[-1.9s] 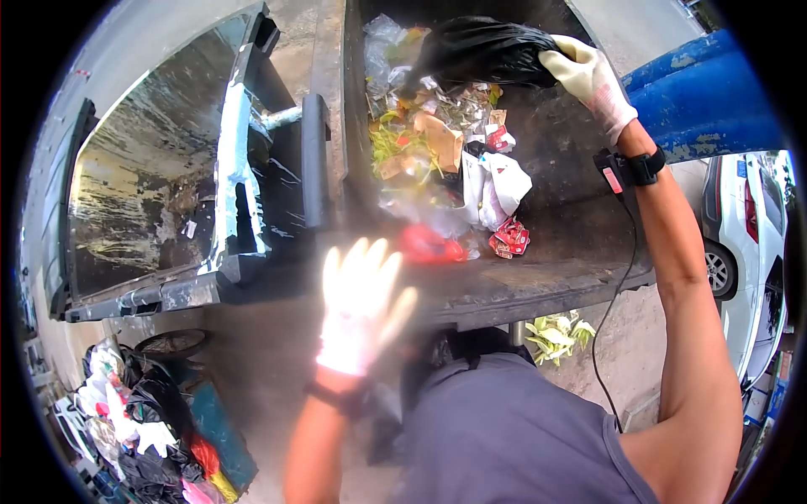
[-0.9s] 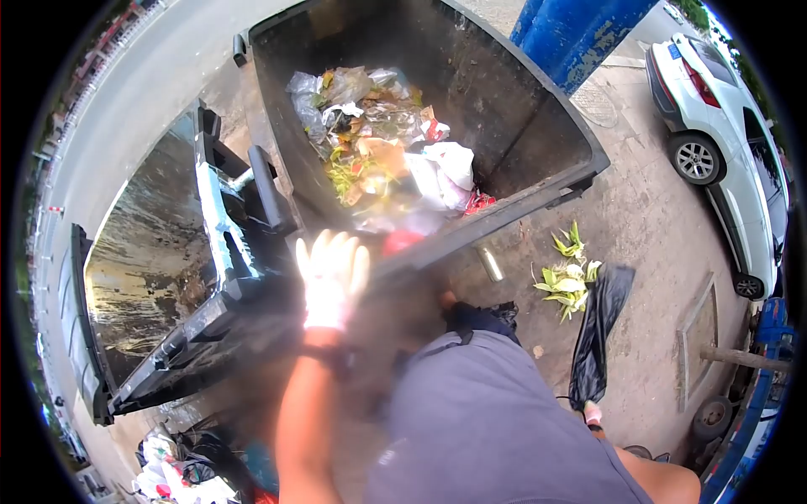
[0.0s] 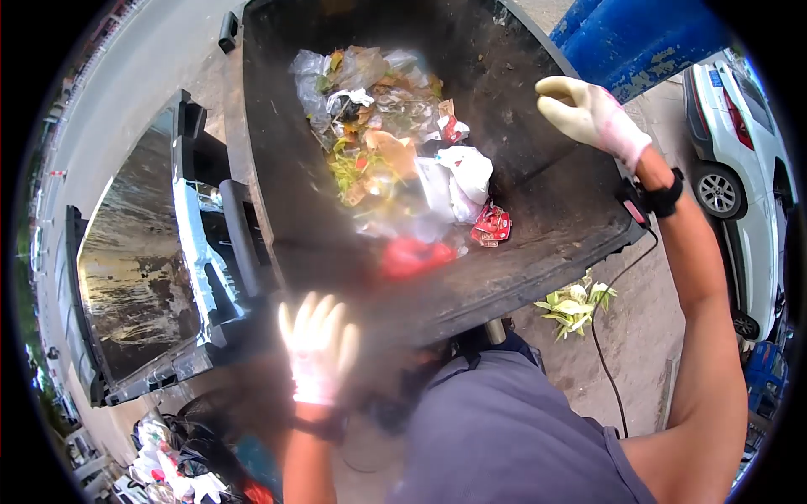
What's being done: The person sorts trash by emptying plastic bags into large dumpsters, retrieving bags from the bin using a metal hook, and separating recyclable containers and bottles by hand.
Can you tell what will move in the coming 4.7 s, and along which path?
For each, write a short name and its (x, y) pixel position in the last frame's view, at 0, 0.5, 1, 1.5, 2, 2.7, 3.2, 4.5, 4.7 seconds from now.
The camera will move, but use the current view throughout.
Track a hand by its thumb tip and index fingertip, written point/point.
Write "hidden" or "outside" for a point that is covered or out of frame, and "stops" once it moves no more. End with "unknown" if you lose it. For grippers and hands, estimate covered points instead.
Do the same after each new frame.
white woven sack: (468, 170) (464, 164) (458, 146) (454, 123) (446, 98) (424, 93) (346, 101) (336, 82) (359, 90)
right hand: (547, 104)/(547, 90) (471, 178)/(486, 154) (470, 135)/(470, 136) (464, 91)/(459, 94) (447, 60)/(451, 66) (447, 37)/(451, 42) (419, 23)/(422, 26) (383, 15)/(377, 5) (429, 54)/(418, 42)

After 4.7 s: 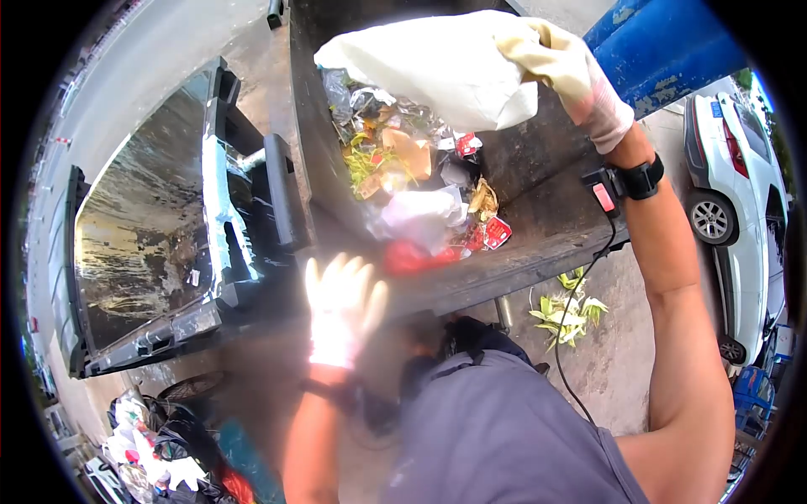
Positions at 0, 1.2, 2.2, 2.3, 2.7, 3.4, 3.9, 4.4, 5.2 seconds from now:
white woven sack: (435, 67) (625, 353) hidden hidden hidden hidden hidden hidden hidden
thin white plastic bag: (419, 214) (419, 214) (419, 214) (419, 214) (410, 213) (418, 246) (375, 212) (372, 185) (383, 140)
small pink bag of trash: hidden hidden hidden hidden hidden hidden hidden (396, 199) (367, 195)
left hand: (377, 287)/(369, 269) (378, 288)/(373, 272) (369, 287)/(367, 265) (369, 287)/(365, 267) (377, 286)/(360, 282) (375, 285)/(361, 276) (371, 287)/(361, 268) stops
right hand: (510, 47)/(495, 38) (618, 406)/(619, 402) (459, 125)/(460, 125) (452, 160)/(454, 154) (424, 206)/(419, 195) (420, 257)/(418, 257) (376, 157)/(371, 161) (386, 151)/(381, 150) (396, 106)/(398, 113)

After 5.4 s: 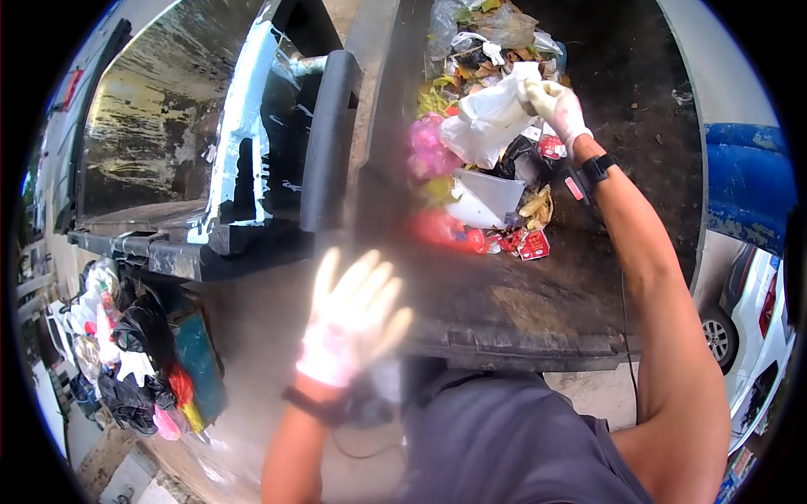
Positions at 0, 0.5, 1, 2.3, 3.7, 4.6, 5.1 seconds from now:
thin white plastic bag: (487, 120) (504, 126) (535, 158) hidden hidden hidden hidden
left hand: (397, 311)/(393, 283) (398, 313)/(394, 287) (400, 317)/(395, 292) (408, 335)/(406, 319) (408, 310)/(381, 289) (403, 315)/(367, 297) (394, 315)/(365, 298)
right hand: (524, 83)/(522, 97) (546, 78)/(541, 84) (582, 100)/(578, 105) (469, 477)/(463, 477) (514, 240)/(511, 233) (522, 234)/(525, 228) (539, 194)/(540, 193)

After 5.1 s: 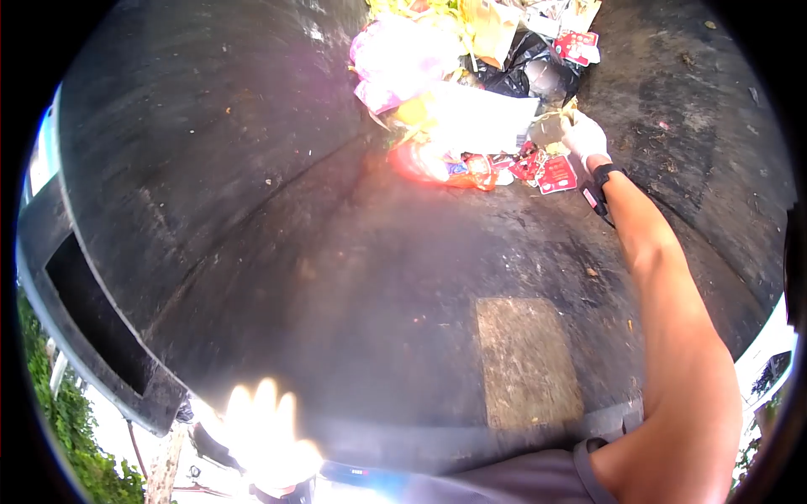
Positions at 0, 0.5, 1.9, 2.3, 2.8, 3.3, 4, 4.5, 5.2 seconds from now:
clear plastic bottle: (549, 129) (523, 113) outside (610, 501) outside outside (300, 429) (388, 452) hidden
left hand: (307, 435)/(277, 400) (296, 441)/(285, 413) (301, 479)/(286, 463) (301, 489)/(287, 471) (303, 498)/(284, 489) outside (307, 429)/(300, 430) (383, 449)/(389, 447) (382, 429)/(383, 433)
right hand: (564, 118)/(565, 115) (571, 92)/(560, 80) unknown

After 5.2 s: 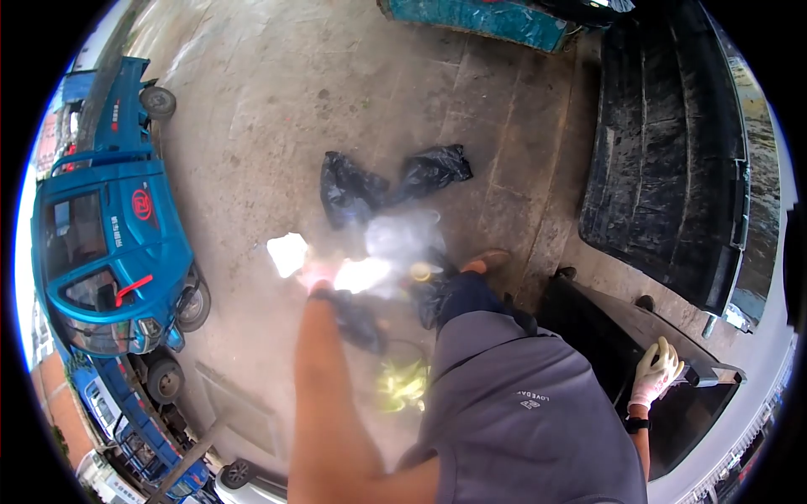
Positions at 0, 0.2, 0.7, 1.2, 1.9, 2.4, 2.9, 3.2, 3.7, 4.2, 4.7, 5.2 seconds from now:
left hand: (343, 259)/(314, 248) (354, 272)/(327, 264) (402, 296)/(382, 282) (417, 296)/(395, 283) (437, 287)/(411, 269) (446, 231)/(426, 210) (430, 212)/(411, 199) (417, 214)/(397, 203) (411, 217)/(393, 211) (402, 231)/(386, 225) (396, 171)/(376, 168) outside/(311, 8)
right hand: (658, 347)/(663, 341) (659, 348)/(664, 341) (660, 348)/(665, 341) (666, 355)/(673, 348) (672, 361)/(678, 356) (671, 354)/(678, 349) (669, 350)/(674, 347) (671, 351)/(676, 346) (674, 348)/(677, 345) (671, 349)/(675, 345) (678, 347)/(681, 345) (677, 332)/(677, 336)

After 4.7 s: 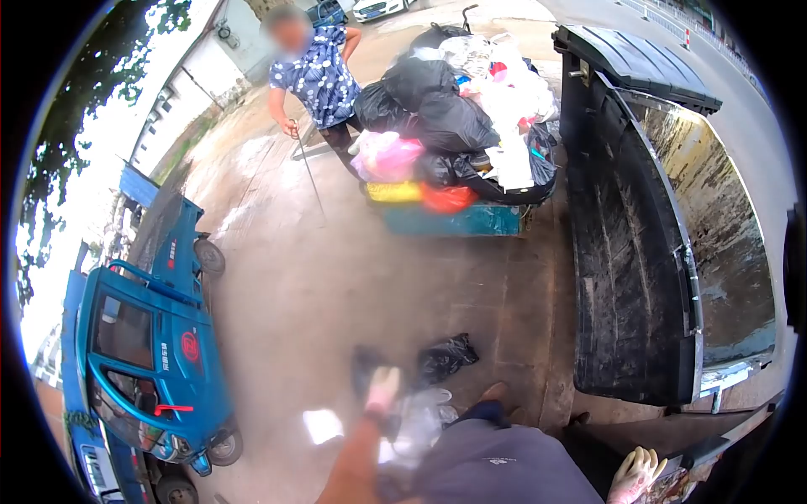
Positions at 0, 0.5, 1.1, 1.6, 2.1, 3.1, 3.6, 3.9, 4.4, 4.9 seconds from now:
long metal hook: (309, 174) (309, 174) (328, 205) (396, 217) (535, 248) hidden hidden hidden outside hidden
left hand: (395, 371)/(383, 367) (341, 242)/(327, 249) (349, 218)/(353, 220) (420, 237)/(425, 230) (554, 301)/(561, 301) unknown
right hand: (636, 453)/(640, 449) (629, 442)/(632, 444) (634, 447)/(638, 447) (620, 376)/(642, 359) (594, 405)/(608, 394) outside unknown

